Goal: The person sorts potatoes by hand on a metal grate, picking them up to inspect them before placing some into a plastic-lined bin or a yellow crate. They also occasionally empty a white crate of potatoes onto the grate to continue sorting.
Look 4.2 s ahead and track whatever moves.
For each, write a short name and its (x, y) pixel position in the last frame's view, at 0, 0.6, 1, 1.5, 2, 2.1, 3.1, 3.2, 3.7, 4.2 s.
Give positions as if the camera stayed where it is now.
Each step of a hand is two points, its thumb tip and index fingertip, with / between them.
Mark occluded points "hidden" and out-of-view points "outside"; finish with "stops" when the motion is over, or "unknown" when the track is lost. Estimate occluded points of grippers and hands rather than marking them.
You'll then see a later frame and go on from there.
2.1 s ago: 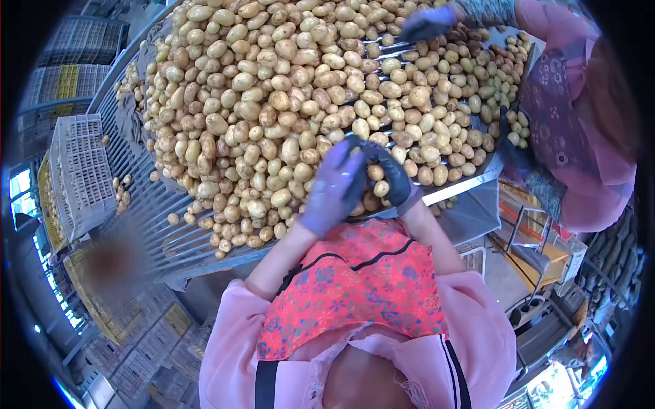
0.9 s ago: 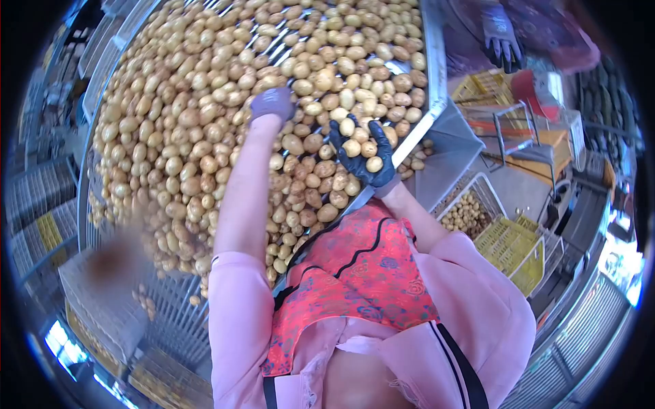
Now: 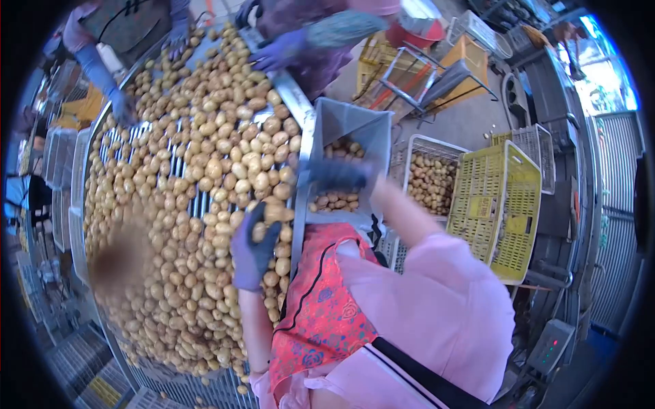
brown oval potato: hidden hidden hidden hidden hidden hidden (283, 161) (361, 161) hidden hidden
left hand: (276, 225)/(260, 206) (306, 227)/(305, 211) (279, 263)/(254, 241) (244, 228)/(233, 204) (213, 273)/(188, 259) (238, 296)/(213, 280) (201, 218)/(192, 209) (225, 222)/(226, 212) (205, 262)/(203, 259) (249, 305)/(237, 299)
right hand: (317, 168)/(300, 164) (439, 93)/(439, 90) (395, 172)/(387, 163) (265, 207)/(263, 184) (217, 126)/(217, 117) (217, 135)/(211, 125) (280, 171)/(270, 156) (356, 172)/(352, 159) (259, 249)/(244, 239) (234, 244)/(218, 251)

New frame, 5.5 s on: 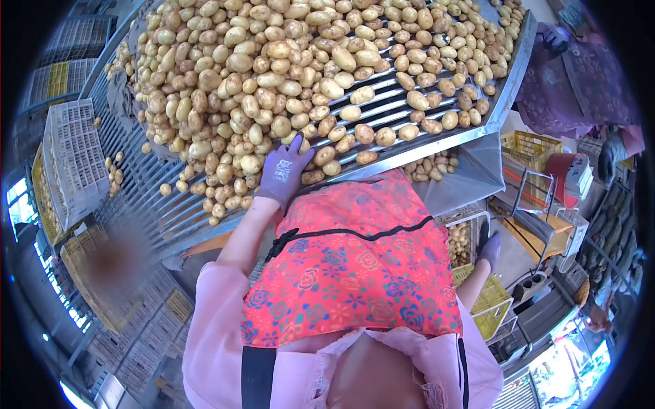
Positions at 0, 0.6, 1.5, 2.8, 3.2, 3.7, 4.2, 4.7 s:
left hand: (298, 169)/(311, 151) (312, 127)/(310, 109) (308, 110)/(307, 103) (296, 94)/(298, 80) (324, 83)/(332, 73) (312, 132)/(306, 116) (308, 117)/(297, 111) (309, 108)/(307, 103)
right hand: (488, 226)/(493, 224) (343, 134)/(347, 117) (360, 133)/(353, 121) (323, 58)/(315, 53) (402, 70)/(403, 57) (364, 68)/(359, 59) (356, 67)/(350, 59) (395, 50)/(390, 39)

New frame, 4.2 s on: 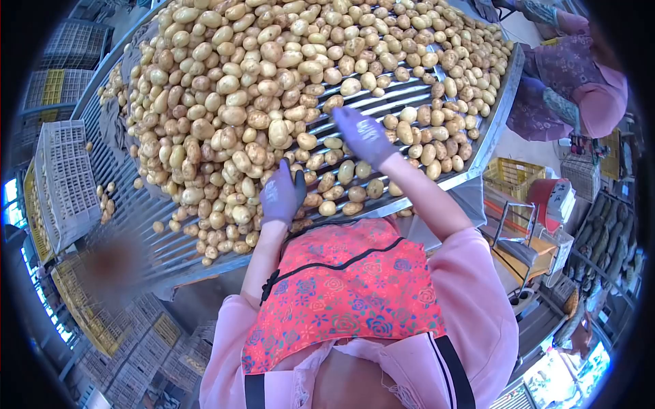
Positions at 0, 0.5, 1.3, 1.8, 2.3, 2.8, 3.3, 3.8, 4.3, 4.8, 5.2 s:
handful of small potatoes: hidden hidden (357, 169) (366, 189) (343, 180) (318, 171) (334, 182) (347, 192) (424, 206) (487, 218) hidden
left hand: (298, 173)/(287, 165) (299, 162)/(296, 155) (305, 175)/(314, 170) (282, 222)/(286, 225) (233, 200)/(237, 202) (295, 216)/(291, 200) (270, 232)/(266, 219) (275, 222)/(272, 210) (363, 193)/(364, 166) (406, 208)/(423, 176) (318, 208)/(330, 194)
right hand: (346, 123)/(340, 115) (383, 100)/(379, 89) (368, 156)/(352, 157) (354, 174)/(351, 170) (322, 165)/(322, 158) (305, 168)/(303, 161) (310, 221)/(309, 217) (342, 197)/(341, 190) (364, 162)/(343, 155) (499, 222)/(496, 219) (509, 217)/(508, 212)

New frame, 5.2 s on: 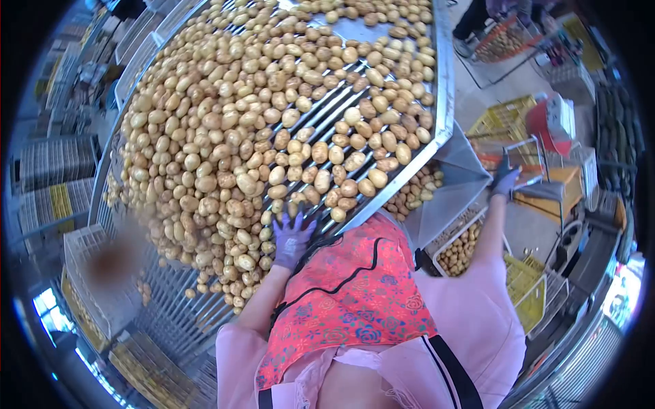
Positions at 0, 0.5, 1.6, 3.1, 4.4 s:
left hand: (307, 234)/(313, 217) (340, 140)/(348, 113) (304, 149)/(302, 127) (297, 162)/(291, 144) (288, 170)/(279, 163)
right hand: (505, 162)/(504, 158) (377, 101)/(387, 86) (322, 86)/(316, 75) (495, 238)/(492, 232) (289, 94)/(287, 84)

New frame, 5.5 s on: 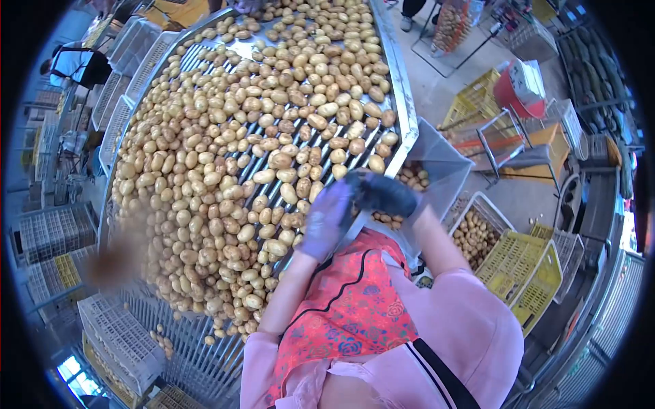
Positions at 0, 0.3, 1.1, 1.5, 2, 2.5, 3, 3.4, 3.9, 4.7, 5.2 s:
long pale potato: hidden hidden hidden hidden hidden hidden hidden (231, 160) (209, 216) (225, 262) (246, 263)
long tan potato: hidden hidden hidden hidden hidden hidden hidden hidden hidden (242, 196) (284, 232)
left hand: (346, 211)/(348, 185) (326, 236)/(329, 215) (198, 118)/(177, 105) (177, 125)/(160, 112) (237, 150)/(222, 139) (244, 186)/(231, 168) (261, 187)/(250, 168) (262, 207)/(238, 193) (216, 222)/(204, 210) (233, 268)/(221, 256) (255, 273)/(239, 254)
right hand: (370, 182)/(355, 179) (459, 211)/(461, 198) (308, 78)/(307, 59) (178, 96)/(180, 92) (223, 129)/(223, 125) (306, 156)/(302, 154) (225, 134)/(218, 129) (225, 153)/(228, 156) (197, 172)/(196, 168) (243, 199)/(235, 191) (280, 247)/(281, 224)

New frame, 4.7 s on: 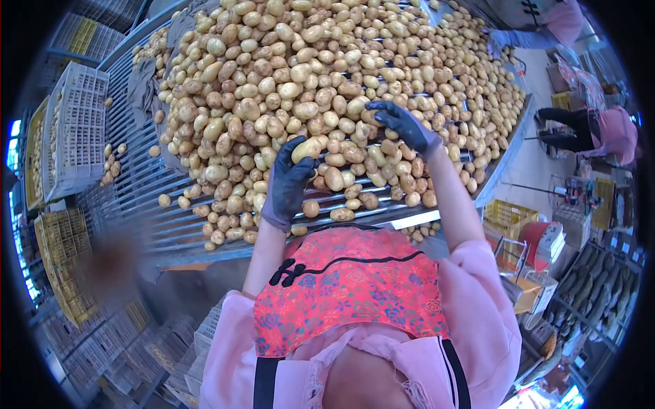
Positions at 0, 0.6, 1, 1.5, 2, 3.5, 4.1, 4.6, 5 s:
long pale potato: (306, 150) (333, 171) (322, 166) (310, 161) (297, 168) (362, 205) (333, 200) (311, 191) (344, 148)
long tan potato: (372, 118) (388, 179) (435, 307) hidden hidden hidden hidden hidden hidden
round yellow potato: hidden hidden hidden hidden (345, 142) (485, 328) (489, 336) hidden hidden
left hand: (311, 163)/(305, 141) (334, 188)/(333, 158) (334, 159)/(333, 147) (316, 175)/(314, 149) (304, 179)/(299, 158) (359, 220)/(363, 196) (334, 214)/(336, 191) (316, 203)/(313, 179) (349, 161)/(343, 138)
right hand: (376, 121)/(367, 108) (376, 187)/(387, 171) (441, 295)/(441, 285) (346, 110)/(349, 108) (353, 137)/(344, 134) (483, 335)/(491, 326) (485, 327)/(498, 336) (452, 288)/(463, 295) (380, 149)/(412, 139)

